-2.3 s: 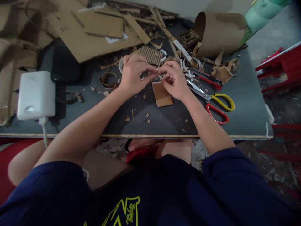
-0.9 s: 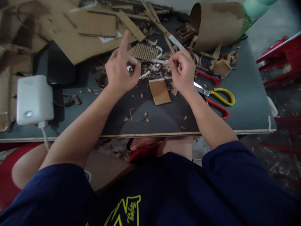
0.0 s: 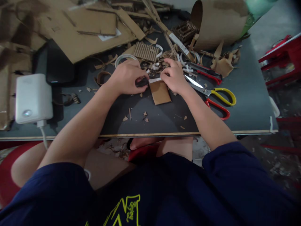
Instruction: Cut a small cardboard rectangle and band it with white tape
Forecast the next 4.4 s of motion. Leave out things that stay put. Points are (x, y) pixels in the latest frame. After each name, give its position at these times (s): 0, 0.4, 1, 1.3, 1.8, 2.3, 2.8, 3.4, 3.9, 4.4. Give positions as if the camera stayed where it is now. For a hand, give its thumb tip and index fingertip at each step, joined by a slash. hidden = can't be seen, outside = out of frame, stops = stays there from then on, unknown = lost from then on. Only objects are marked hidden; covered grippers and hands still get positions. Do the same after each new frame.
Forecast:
small cardboard rectangle: (160, 92) (160, 92) (160, 92) (160, 92) (160, 92) (160, 92) (162, 91) (162, 91) (161, 91) (159, 86)
left hand: (147, 85)/(148, 80) (146, 85)/(149, 81) (147, 85)/(150, 83) (147, 85)/(149, 84) (146, 84)/(149, 83) (146, 84)/(149, 83) (147, 85)/(149, 84) (154, 87)/(154, 82) (135, 73)/(140, 69) (134, 69)/(132, 69)
right hand: (160, 76)/(161, 80) (160, 76)/(161, 80) (160, 77)/(161, 81) (159, 79)/(162, 82) (154, 78)/(161, 79) (154, 78)/(162, 81) (160, 73)/(169, 71) (166, 73)/(159, 80) (156, 86)/(152, 75) (150, 97)/(148, 74)

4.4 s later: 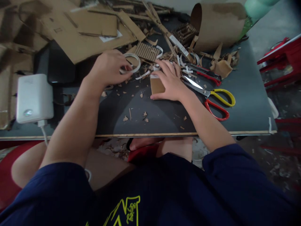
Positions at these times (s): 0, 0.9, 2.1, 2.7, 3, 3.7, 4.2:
white tape roll: (129, 63) (156, 61) (151, 60) (151, 59) (150, 59) (144, 65) (145, 64)
left hand: (135, 70)/(132, 70) (152, 73)/(152, 68) (152, 77)/(153, 74) (152, 76)/(153, 74) (152, 76)/(152, 73) (149, 74)/(149, 72) (151, 73)/(153, 68)
right hand: (150, 98)/(148, 75) (159, 68)/(153, 68) (157, 70)/(159, 66) (157, 70)/(160, 57) (159, 69)/(160, 61) (152, 76)/(152, 71) (157, 70)/(154, 67)

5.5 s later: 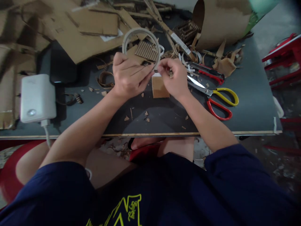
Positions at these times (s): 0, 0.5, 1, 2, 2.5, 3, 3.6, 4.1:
white tape roll: (141, 51) (120, 56) (116, 60) stops
white tape strip: hidden (163, 62) (160, 59) (156, 52) (157, 60) (164, 69) (158, 62) (156, 59)
left hand: (152, 72)/(153, 67) (136, 67)/(136, 59) (157, 72)/(154, 73) (156, 68)/(153, 67) (152, 65)/(149, 64) (158, 70)/(155, 71) (154, 66)/(150, 66) (161, 81)/(152, 60)
right hand: (158, 63)/(159, 69) (168, 60)/(159, 53) (161, 65)/(156, 50) (156, 70)/(157, 42) (166, 59)/(161, 56) (180, 50)/(175, 62) (167, 59)/(166, 67) (167, 62)/(164, 66)

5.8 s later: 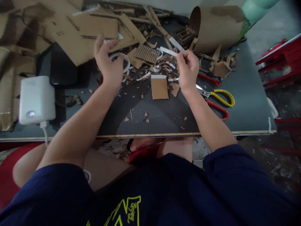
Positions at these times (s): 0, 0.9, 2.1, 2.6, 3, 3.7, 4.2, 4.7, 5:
white tape strip: (168, 51) (158, 75) (158, 77) stops
left hand: (117, 60)/(114, 42) (143, 79)/(148, 74) (146, 78)/(149, 77) (146, 76)/(153, 78) (147, 77)/(154, 78) (147, 80)/(155, 81) stops
right hand: (176, 55)/(173, 62) (166, 71)/(166, 77) (163, 72)/(166, 78) (163, 72)/(166, 79) (164, 75)/(167, 80) (165, 77)/(167, 80) stops

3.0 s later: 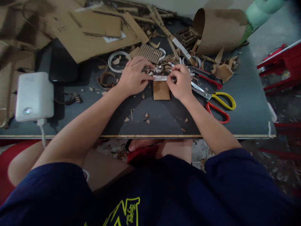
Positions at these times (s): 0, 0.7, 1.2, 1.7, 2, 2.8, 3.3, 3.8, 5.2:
right hand: (166, 76)/(169, 81) (167, 78)/(169, 81) (167, 78)/(168, 80) (168, 78)/(169, 81) (168, 78)/(170, 81) (168, 77)/(170, 80) (168, 77)/(169, 81) (168, 77)/(171, 81) (173, 78)/(168, 80)

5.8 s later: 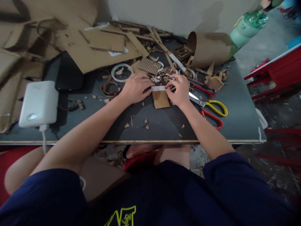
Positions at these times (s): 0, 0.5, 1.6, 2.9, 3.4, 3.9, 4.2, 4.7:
white tape roll: (122, 73) (122, 73) (131, 68) (156, 81) (147, 78) stops
left hand: (153, 89)/(155, 86) (151, 87)/(154, 85) (135, 73)/(133, 73) (156, 91)/(153, 91) (156, 90)/(150, 92) stops
right hand: (169, 88)/(166, 89) (167, 92)/(167, 92) (171, 87)/(169, 88) (169, 84)/(166, 77) (159, 91)/(158, 90) (160, 90)/(159, 89) (161, 90)/(160, 90) (161, 91)/(162, 82)

